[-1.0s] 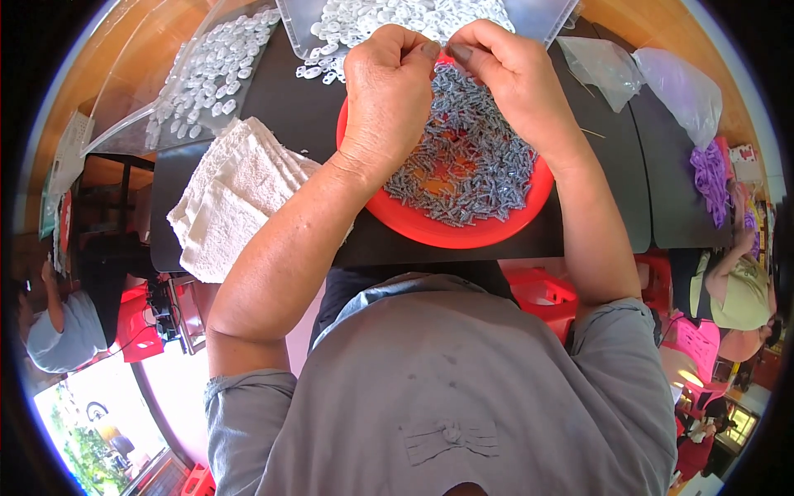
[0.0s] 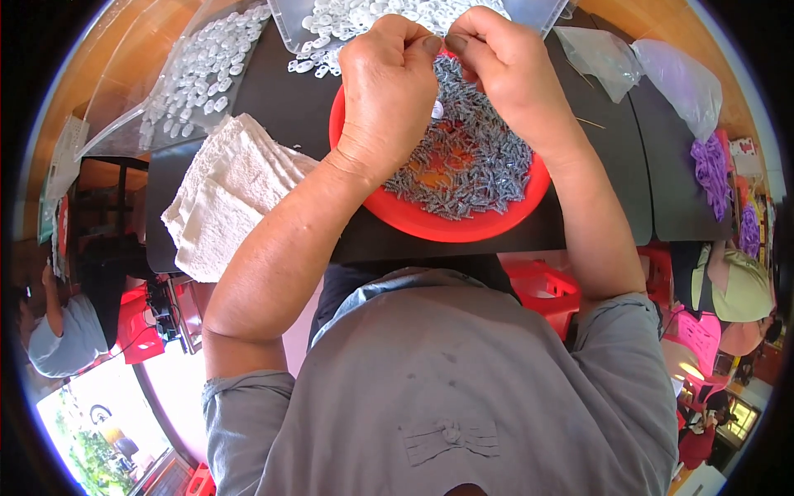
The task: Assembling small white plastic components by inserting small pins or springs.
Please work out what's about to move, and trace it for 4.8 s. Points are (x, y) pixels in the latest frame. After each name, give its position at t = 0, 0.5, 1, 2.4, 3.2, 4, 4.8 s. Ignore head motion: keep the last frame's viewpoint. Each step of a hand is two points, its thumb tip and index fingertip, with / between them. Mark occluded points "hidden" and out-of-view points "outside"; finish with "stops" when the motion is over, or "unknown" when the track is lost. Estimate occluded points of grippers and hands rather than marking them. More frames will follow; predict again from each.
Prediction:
right hand: (459, 41)/(461, 43) (456, 38)/(456, 34) (449, 31)/(456, 39) (455, 33)/(461, 32) (453, 38)/(456, 36) (459, 43)/(445, 36) (454, 41)/(445, 33)

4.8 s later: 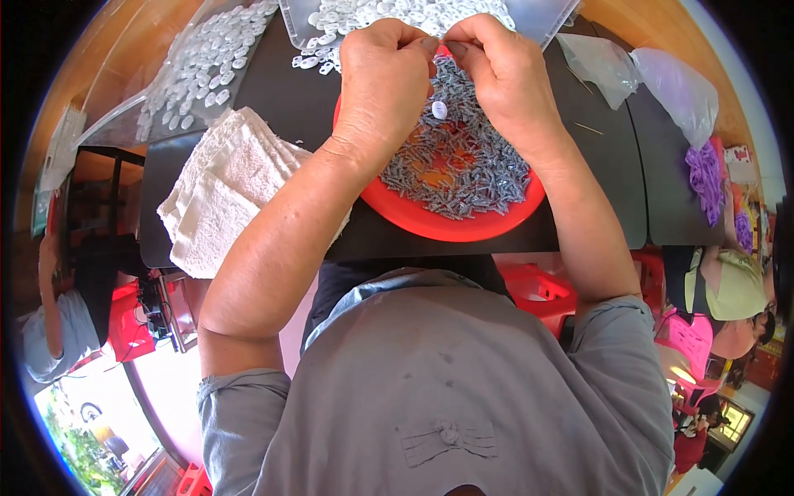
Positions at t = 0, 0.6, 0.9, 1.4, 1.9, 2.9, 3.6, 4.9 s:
small white plastic component: (439, 109) (439, 109) (439, 109) (439, 109) (439, 109) (439, 109) hidden (472, 31)
left hand: (437, 42)/(435, 50) (431, 45)/(439, 56) (431, 43)/(438, 53) (441, 41)/(442, 43) (444, 42)/(443, 51) (428, 52)/(429, 67) (416, 32)/(420, 43) (456, 36)/(461, 49)
right hand: (462, 44)/(453, 35) (447, 55)/(453, 43) (462, 42)/(455, 32) (466, 39)/(468, 37) (471, 38)/(471, 37) (469, 57)/(461, 51) (445, 107)/(457, 101) (484, 29)/(469, 20)

